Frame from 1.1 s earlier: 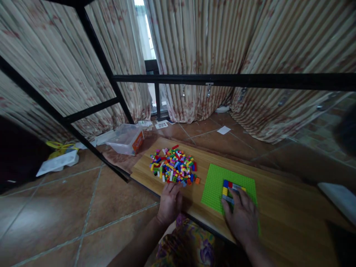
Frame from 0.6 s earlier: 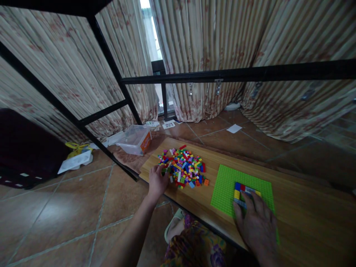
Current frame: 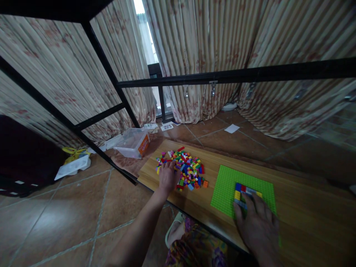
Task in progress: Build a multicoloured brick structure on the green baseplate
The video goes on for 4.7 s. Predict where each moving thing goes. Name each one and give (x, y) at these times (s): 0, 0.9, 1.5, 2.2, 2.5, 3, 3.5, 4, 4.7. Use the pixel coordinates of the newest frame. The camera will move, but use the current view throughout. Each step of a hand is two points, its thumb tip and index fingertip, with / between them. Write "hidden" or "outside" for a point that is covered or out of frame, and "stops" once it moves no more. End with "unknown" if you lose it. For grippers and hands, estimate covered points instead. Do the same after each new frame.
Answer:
small yellow and purple brick piece: hidden hidden (183, 174) (208, 206) (209, 214) (214, 229) (213, 233) (199, 213) hidden
small purple brick: hidden hidden (184, 169) (212, 208) (212, 214) (218, 225) (219, 231) (216, 217) (200, 190)
left hand: (178, 170)/(177, 163) (178, 169)/(182, 161) (181, 170)/(182, 164) (207, 203)/(212, 203) (212, 208)/(214, 210) (218, 220)/(221, 223) (221, 225)/(224, 232) (202, 209)/(203, 208) (191, 195)/(190, 179)
right hand: (237, 205)/(244, 195) (237, 204)/(244, 194) (239, 205)/(245, 195) (211, 211)/(209, 198) (210, 218)/(207, 207) (220, 231)/(216, 221) (220, 239)/(216, 224) (215, 219)/(213, 211) (203, 192)/(201, 182)

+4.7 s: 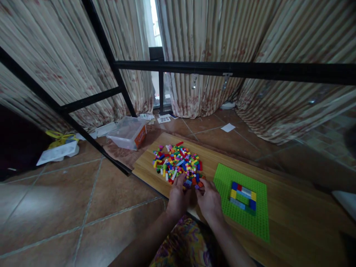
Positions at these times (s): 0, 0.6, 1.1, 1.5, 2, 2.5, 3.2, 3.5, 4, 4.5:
green, pink and white brick cluster: hidden hidden hidden (195, 166) (196, 177) (209, 193) (213, 205) (208, 201) (193, 181) (183, 161)
left hand: (188, 191)/(188, 176) (188, 184)/(189, 173) (186, 185)/(189, 174) (185, 178)/(188, 173) (196, 180)/(198, 175) (201, 199)/(212, 186) (223, 210)/(215, 201) (219, 209)/(212, 200) (196, 181)/(193, 179) (184, 160)/(183, 160)
right hand: (200, 189)/(198, 179) (198, 181)/(196, 175) (189, 169)/(188, 163) (191, 169)/(191, 163) (202, 184)/(202, 178) (217, 192)/(211, 189) (223, 204)/(217, 213) (219, 206)/(211, 210) (201, 181)/(197, 189) (189, 164)/(184, 161)

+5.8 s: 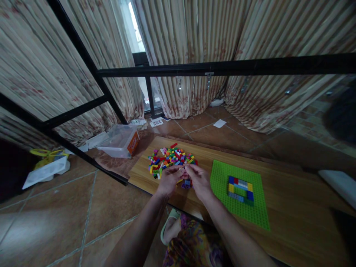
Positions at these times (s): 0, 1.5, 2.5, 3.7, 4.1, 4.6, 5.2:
small pink brick: hidden hidden hidden (189, 158) (188, 166) (191, 182) (184, 172)
left hand: (187, 169)/(186, 168) (175, 169)/(177, 164) (187, 174)/(186, 178) (179, 170)/(181, 169) (183, 169)/(184, 170) (190, 185)/(195, 182) (181, 174)/(185, 173)
right hand: (185, 166)/(183, 165) (195, 164)/(193, 163) (185, 175)/(186, 174) (189, 160)/(188, 156) (188, 167)/(187, 165) (193, 183)/(189, 180) (187, 173)/(185, 172)

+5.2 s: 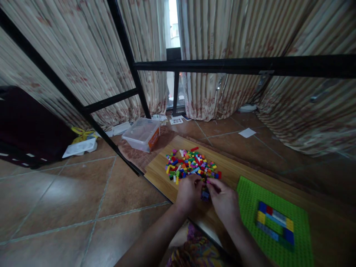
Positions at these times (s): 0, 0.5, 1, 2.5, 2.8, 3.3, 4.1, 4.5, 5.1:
yellow rectangular brick: hidden hidden hidden (199, 224) (196, 217) (192, 209) (254, 241) (293, 258) (295, 231)
tiny lilac brick: hidden hidden (211, 200) (204, 218) (210, 205) (202, 191) hidden hidden hidden
left hand: (201, 183)/(204, 183) (185, 174)/(188, 171) (167, 171)/(166, 168) (202, 220)/(204, 228) (197, 213)/(202, 220) (194, 207)/(194, 213) (236, 238)/(231, 244) (245, 229)/(252, 228) (243, 226)/(251, 227)
right hand: (209, 184)/(205, 181) (211, 186)/(208, 184) (215, 204)/(212, 201) (206, 224)/(198, 220) (209, 208)/(205, 202) (203, 197)/(200, 191) (252, 245)/(247, 242) (296, 266)/(287, 251) (297, 236)/(292, 232)

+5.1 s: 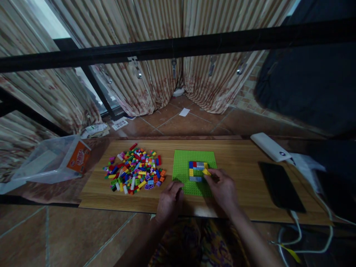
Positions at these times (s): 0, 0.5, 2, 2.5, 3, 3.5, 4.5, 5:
left hand: (181, 191)/(185, 188) (181, 191)/(185, 189) (198, 179)/(197, 172) (198, 180)/(196, 172) (203, 183)/(202, 171) (196, 175)/(200, 171) (198, 177)/(202, 174) (197, 186)/(202, 177)
right hand: (206, 175)/(207, 173) (202, 174)/(202, 170) (217, 172)/(213, 169) (216, 172)/(212, 170) (215, 173)/(212, 171) (215, 173)/(212, 170) (216, 172)/(211, 169) (212, 172)/(210, 170)

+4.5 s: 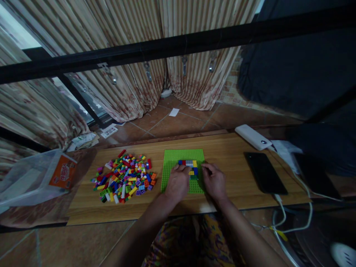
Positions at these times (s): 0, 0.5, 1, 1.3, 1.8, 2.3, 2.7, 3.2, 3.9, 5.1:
left hand: (188, 176)/(193, 172) (188, 184)/(193, 175) (190, 185)/(193, 176) (188, 186)/(193, 176) (186, 186)/(188, 174) (188, 189)/(190, 174) (187, 187)/(190, 175) (189, 189)/(190, 174) (186, 189)/(186, 175) (138, 189)/(137, 183)
right hand: (205, 168)/(200, 166) (200, 168)/(199, 167) (196, 171)/(197, 168) (196, 172)/(197, 168) (195, 173)/(197, 168) (195, 172)/(196, 167) (195, 171)/(197, 166) (195, 170)/(197, 166) (189, 183)/(197, 167) (195, 177)/(195, 168)

